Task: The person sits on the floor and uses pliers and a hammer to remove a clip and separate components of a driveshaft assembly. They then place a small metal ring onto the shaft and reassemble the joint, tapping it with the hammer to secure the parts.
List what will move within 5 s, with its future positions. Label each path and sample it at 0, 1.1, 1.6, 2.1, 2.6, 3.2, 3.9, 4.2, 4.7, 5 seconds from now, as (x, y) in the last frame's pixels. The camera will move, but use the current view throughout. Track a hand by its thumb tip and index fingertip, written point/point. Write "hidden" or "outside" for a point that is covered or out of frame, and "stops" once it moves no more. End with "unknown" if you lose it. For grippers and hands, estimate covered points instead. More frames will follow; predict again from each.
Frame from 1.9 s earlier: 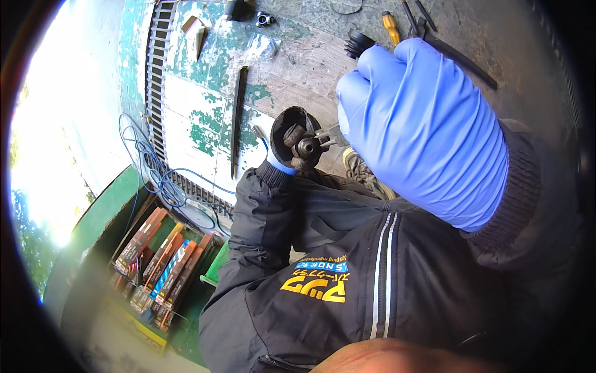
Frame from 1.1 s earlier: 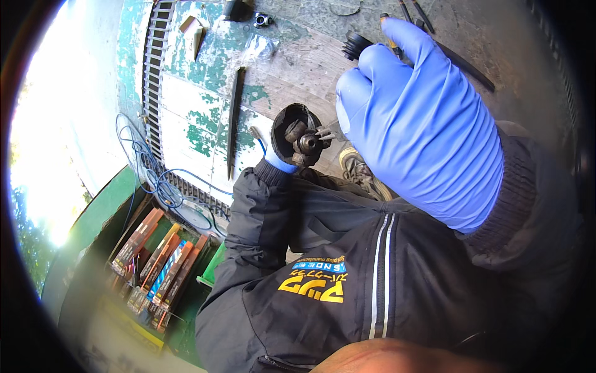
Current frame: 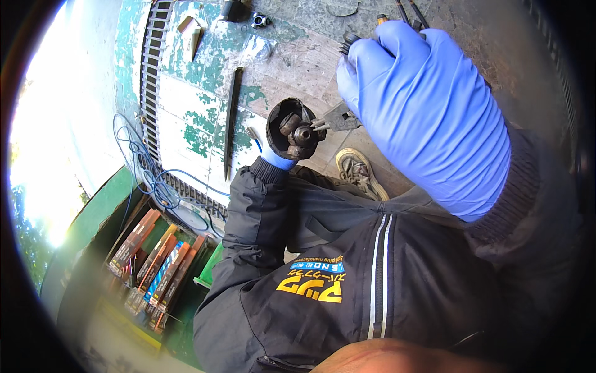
driveshaft with rubber boots and tripod joint: (292, 130) (291, 126) (295, 126) (287, 128) (287, 126) (295, 130) (303, 127) (307, 127) (311, 126) (314, 117)
snap ring pliers: (342, 118) (328, 118) (328, 122) (317, 124) (318, 120) (324, 129) (332, 127) (337, 126) (343, 126) (355, 109)
left hand: (284, 112)/(305, 113) (308, 114)/(307, 108) (310, 118)/(310, 115) (303, 119)/(300, 123) (302, 117)/(303, 117) (308, 128)/(304, 120) (309, 119)/(309, 124) (308, 111)/(308, 125) (312, 115)/(308, 122) (317, 103)/(312, 110)
right hand: (373, 82)/(363, 59) (359, 97)/(338, 76) (355, 109)/(349, 82) (357, 120)/(350, 96) (356, 119)/(347, 97) (356, 113)/(348, 97) (358, 98)/(366, 90) (355, 94)/(372, 87) (373, 88)/(380, 86) (379, 76)/(381, 74)

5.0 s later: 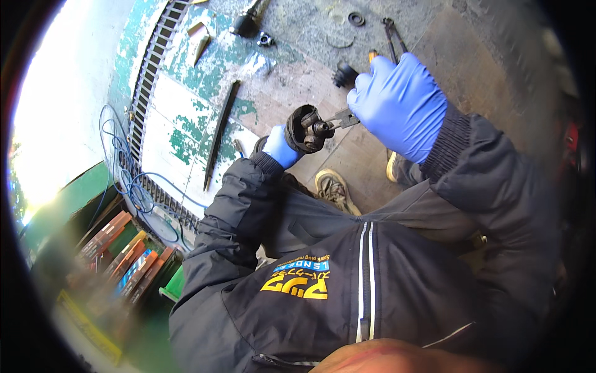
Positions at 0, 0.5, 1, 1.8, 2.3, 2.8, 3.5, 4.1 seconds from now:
driveshaft with rubber boots and tripod joint: (304, 131) (308, 117) (292, 116) (287, 98) (284, 95) (286, 88) (288, 89) (290, 84)
snap ring pliers: (347, 118) (349, 100) (355, 86) (342, 100) (336, 97) (329, 91) (326, 87) (326, 87)
left hand: (308, 119)/(303, 124) (322, 122)/(324, 117) (308, 128)/(306, 114) (308, 108)/(303, 83) (304, 101)/(293, 76) (309, 100)/(299, 70) (313, 101)/(307, 76) (316, 92)/(302, 71)
right hand: (370, 93)/(372, 92) (375, 79)/(371, 77) (393, 88)/(375, 64) (371, 120)/(361, 88) (361, 115)/(353, 87) (347, 109)/(339, 87) (350, 102)/(334, 81) (352, 106)/(342, 80)

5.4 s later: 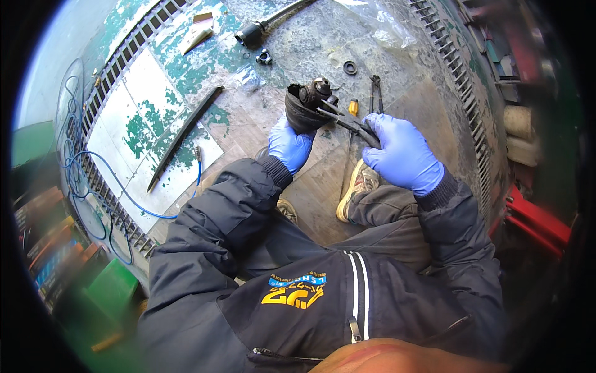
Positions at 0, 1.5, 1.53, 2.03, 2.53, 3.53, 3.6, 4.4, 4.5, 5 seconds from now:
driveshaft with rubber boots and tripod joint: (305, 109) (311, 117) (311, 118) (315, 120) (313, 116) (311, 118) (312, 120) (307, 146) stops
snap ring pliers: (352, 125) (350, 122) (352, 124) (359, 130) (348, 129) (393, 116) (393, 117) (389, 144) (386, 146) (380, 151)
left hand: (317, 122)/(313, 105) (318, 131)/(319, 109) (319, 131)/(320, 110) (313, 135)/(313, 114) (317, 131)/(315, 113) (321, 147)/(323, 124) (321, 147)/(324, 126) (306, 144)/(301, 133) (305, 145)/(300, 134) (309, 151)/(303, 139)
right hand: (368, 147)/(365, 123) (360, 143)/(358, 123) (362, 144)/(360, 124) (371, 154)/(369, 136) (352, 146)/(353, 134) (401, 136)/(393, 102) (405, 136)/(394, 102) (417, 156)/(403, 126) (413, 158)/(401, 129) (408, 163)/(395, 134)

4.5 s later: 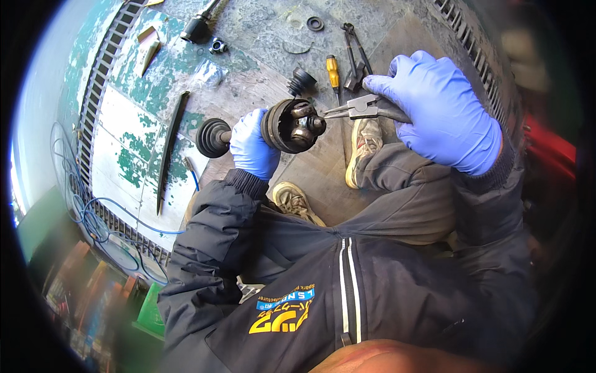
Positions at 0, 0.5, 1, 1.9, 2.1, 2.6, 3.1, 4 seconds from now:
driveshaft with rubber boots and tripod joint: (281, 127) (285, 130) (288, 132) (294, 136) (295, 136) (300, 137) stops
snap ring pliers: (365, 107) (360, 114) (361, 117) (366, 123) stops
left hand: (280, 127)/(270, 116) (286, 132)/(276, 121) (288, 132)/(277, 122) (295, 139)/(285, 126) (294, 139)/(284, 125) (291, 139)/(287, 128) stops
right hand: (405, 114)/(378, 81) (400, 122)/(373, 88) (395, 127)/(373, 93) (398, 124)/(381, 103) (398, 122)/(382, 105) (404, 131)/(381, 105) (407, 132)/(380, 104) (407, 138)/(381, 97)

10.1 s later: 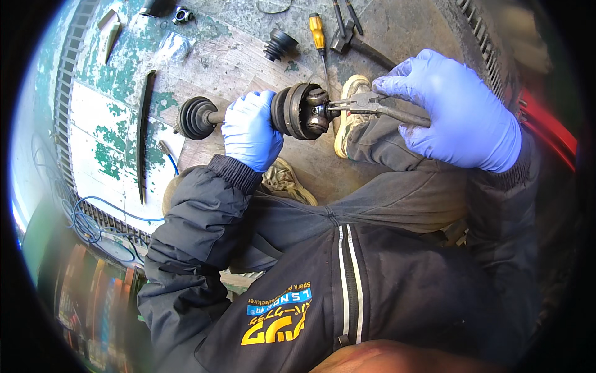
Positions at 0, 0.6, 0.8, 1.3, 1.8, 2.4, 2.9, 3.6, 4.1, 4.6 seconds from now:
driveshaft with rubber boots and tripod joint: (286, 112) (287, 113) (287, 114) (282, 110) (276, 100) (268, 91) (235, 95) (228, 88) stops
snap ring pliers: (368, 104) (368, 105) (367, 106) (366, 104) (373, 91) (370, 76) (343, 18) (349, 13) (354, 9) (354, 9)
long yellow-handled screwdriver: (321, 48) (321, 48) (321, 48) (321, 48) (321, 48) (321, 48) (321, 48) (321, 48) (344, 69) (357, 87)
left hand: (278, 115)/(273, 102) (278, 116)/(273, 105) (278, 118)/(274, 105) (275, 114)/(270, 97) (274, 106)/(271, 90) (271, 98)/(264, 76) (241, 110)/(236, 110) (236, 103)/(230, 100) (237, 102)/(232, 98) (239, 97)/(234, 98)
right hand: (413, 120)/(384, 79) (413, 120)/(385, 84) (415, 120)/(385, 85) (411, 110)/(386, 82) (420, 107)/(395, 71) (408, 97)/(391, 54) (344, 28)/(343, 6) (315, 29)/(305, 17) (377, 57)/(366, 50) (387, 99)/(379, 90)

